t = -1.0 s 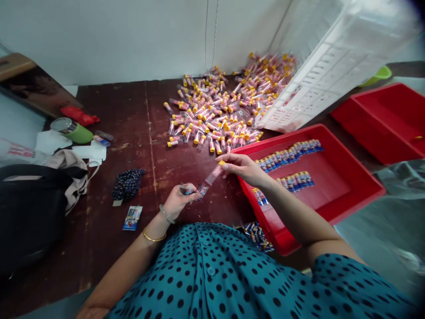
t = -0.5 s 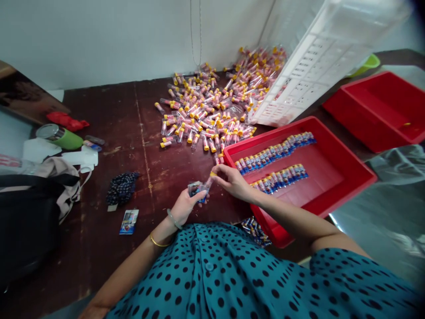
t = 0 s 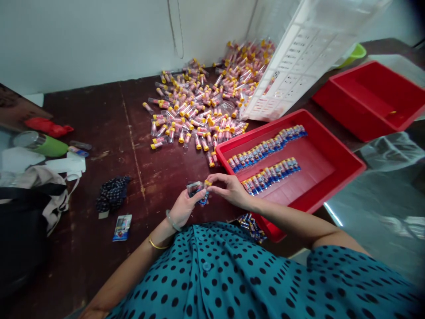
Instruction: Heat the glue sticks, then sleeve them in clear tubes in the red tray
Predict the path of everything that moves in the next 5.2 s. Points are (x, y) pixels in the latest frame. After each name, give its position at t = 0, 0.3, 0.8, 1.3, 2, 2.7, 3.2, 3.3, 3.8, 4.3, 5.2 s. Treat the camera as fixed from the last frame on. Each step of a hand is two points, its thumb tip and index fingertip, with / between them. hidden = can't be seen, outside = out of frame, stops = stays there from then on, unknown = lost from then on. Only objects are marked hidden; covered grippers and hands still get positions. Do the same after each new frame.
stack of blue printed label sleeves: (195, 189) (196, 188) (197, 188) (192, 194) (161, 193) (175, 191) (179, 191) (183, 189) (194, 189) (201, 187) (176, 186)
pink glue stick with yellow cap: (207, 189) (206, 189) (227, 168) (257, 167) (299, 164) stops
pink glue stick with yellow cap: hidden hidden hidden hidden (190, 143) (198, 163) (200, 176) (200, 177) (207, 189) (222, 181) (304, 163)
left hand: (207, 191)/(206, 188) (208, 190)/(207, 189) (209, 186)/(210, 182) (202, 189)/(203, 193) (169, 188)/(171, 188) (188, 193)/(183, 194) (196, 196)/(190, 194) (199, 195)/(193, 190) (208, 192)/(207, 186) (210, 184)/(212, 182) (186, 185)/(186, 177)
right hand: (209, 190)/(208, 186) (209, 188)/(209, 186) (241, 158)/(240, 154) unknown

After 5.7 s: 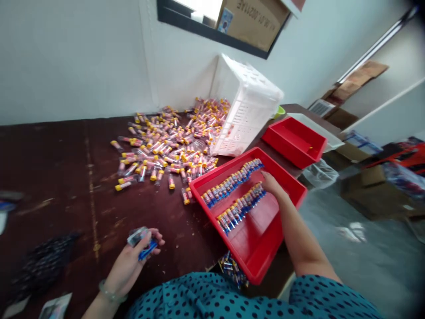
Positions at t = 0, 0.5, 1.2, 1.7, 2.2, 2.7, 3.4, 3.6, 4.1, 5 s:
stack of blue printed label sleeves: (142, 242) (132, 247) (138, 245) (135, 249) (152, 243) (163, 250) (165, 242) (166, 242) (173, 237) (163, 244)
pink glue stick with yellow cap: hidden (175, 199) (165, 224) (174, 207) (170, 222) (179, 226) (181, 236) (183, 236) (187, 233) (265, 189)
left hand: (155, 233)/(157, 230) (143, 235)/(146, 234) (152, 242)/(153, 238) (154, 247)/(146, 253) (166, 243)/(166, 243) (177, 248)/(181, 244) (179, 243)/(180, 236) (181, 241)/(180, 233) (185, 237)/(185, 228) (177, 236)/(177, 240)
right hand: (252, 177)/(249, 173) (173, 200)/(172, 201) (154, 234)/(155, 234) (174, 211)/(172, 206) (173, 223)/(173, 216) (181, 223)/(182, 217) (184, 235)/(183, 228) (184, 238)/(183, 228) (187, 233)/(185, 228) (219, 167)/(217, 168)

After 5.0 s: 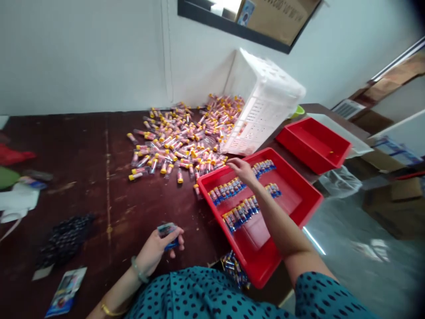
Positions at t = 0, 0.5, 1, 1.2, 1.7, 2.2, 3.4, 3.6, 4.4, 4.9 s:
stack of blue printed label sleeves: (169, 235) (141, 234) (153, 231) (156, 232) (157, 232) (170, 229) (162, 236) (157, 234) (151, 237) (142, 234)
pink glue stick with yellow cap: (180, 176) (173, 186) (173, 215) (172, 218) (184, 206) (183, 222) (283, 187) (286, 188) (273, 189) (273, 189)
left hand: (182, 229)/(183, 233) (158, 227)/(156, 228) (167, 229)/(165, 236) (171, 230)/(168, 237) (175, 235)/(167, 238) (183, 230)/(184, 224) (176, 231)/(176, 227) (169, 230)/(170, 226) (162, 229)/(165, 227) (154, 225)/(155, 226)
right hand: (229, 165)/(226, 166) (175, 190)/(171, 188) (171, 223)/(173, 224) (172, 224)/(173, 226) (190, 197)/(188, 194) (184, 219)/(185, 215) (281, 179)/(282, 178) (279, 183)/(280, 182) (264, 167)/(262, 165) (166, 176)/(165, 170)

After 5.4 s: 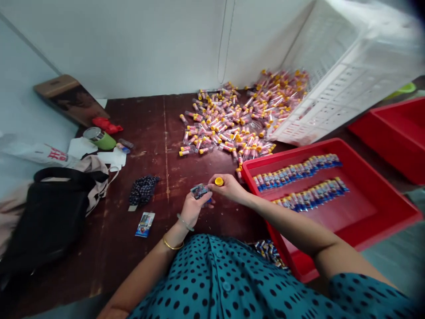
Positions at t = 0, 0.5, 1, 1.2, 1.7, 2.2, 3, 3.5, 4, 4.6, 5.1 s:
stack of blue printed label sleeves: (200, 191) (201, 197) (205, 200) (206, 202) (207, 203) (205, 201) (216, 200) (226, 199) (210, 202) (208, 200) (193, 197)
pink glue stick with yellow cap: (219, 182) (229, 173) (230, 189) (241, 178) (232, 186) (234, 182) (228, 202) (243, 199) (295, 191) (347, 183) (347, 183)
pink glue stick with yellow cap: hidden hidden hidden hidden hidden hidden hidden hidden hidden (239, 169) (223, 191)
left hand: (213, 193)/(210, 191) (215, 202)/(208, 203) (218, 202)/(215, 203) (219, 206)/(214, 207) (219, 205)/(216, 208) (216, 204)/(210, 203) (228, 203)/(227, 200) (236, 198)/(235, 195) (220, 203)/(218, 196) (219, 200)/(217, 197) (203, 194)/(203, 195)
right hand: (207, 187)/(210, 188) (225, 177)/(222, 170) (223, 186)/(224, 189) (232, 171)/(230, 174) (222, 188)/(223, 188) (233, 176)/(227, 172) (230, 204)/(230, 197) (250, 192)/(246, 186) unknown

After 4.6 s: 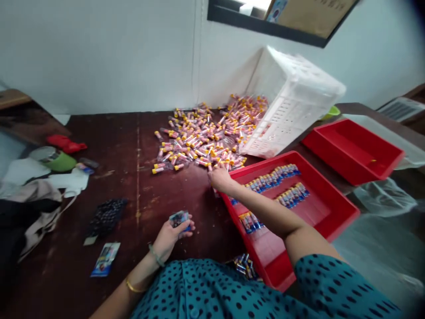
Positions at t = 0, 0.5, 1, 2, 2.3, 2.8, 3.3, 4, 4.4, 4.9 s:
stack of blue printed label sleeves: (181, 222) (163, 221) (168, 223) (169, 222) (171, 222) (184, 222) (194, 221) (183, 221) (174, 221) (167, 226)
pink glue stick with yellow cap: (214, 184) (198, 209) (190, 212) (192, 203) (195, 200) (197, 217) (204, 223) hidden hidden hidden
pink glue stick with yellow cap: hidden (206, 185) (206, 185) (206, 185) (206, 185) (206, 185) (206, 185) (206, 185) (206, 185) (198, 179)
left hand: (191, 220)/(190, 217) (175, 216)/(176, 217) (181, 221)/(180, 219) (185, 227)/(179, 226) (185, 228)/(180, 226) (196, 222)/(198, 219) (207, 223)/(206, 219) (193, 217)/(194, 214) (184, 219)/(184, 213) (177, 221)/(178, 220)
right hand: (210, 178)/(210, 179) (194, 211)/(194, 212) (183, 215)/(186, 216) (198, 196)/(195, 192) (201, 193)/(198, 190) (199, 216)/(198, 213) (207, 223)/(207, 221) unknown

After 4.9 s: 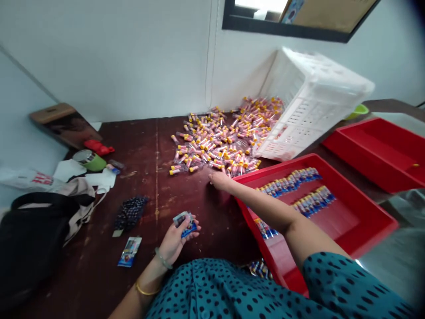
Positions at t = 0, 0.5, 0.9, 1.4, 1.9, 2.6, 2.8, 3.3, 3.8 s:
stack of blue printed label sleeves: (185, 223) (166, 223) (178, 211) (189, 218) (199, 216) (202, 221) (204, 222) (215, 219) (220, 214)
pink glue stick with yellow cap: (212, 180) (191, 178) (194, 202) (216, 191) (230, 194) (227, 203) (230, 204) (228, 221) (232, 217)
left hand: (194, 219)/(195, 219) (177, 214)/(176, 215) (190, 210)/(188, 208) (203, 218)/(196, 217) (211, 217)/(209, 217) (218, 228)/(211, 226) (221, 230)/(215, 227) (231, 223)/(227, 215) (235, 218)/(230, 210)
right hand: (211, 182)/(211, 181) (190, 177)/(187, 177) (190, 208)/(192, 210) (222, 187)/(218, 182) (231, 195)/(227, 198) (236, 198)/(234, 194) (236, 200)/(235, 197) (233, 224)/(231, 219) (236, 225)/(233, 207)

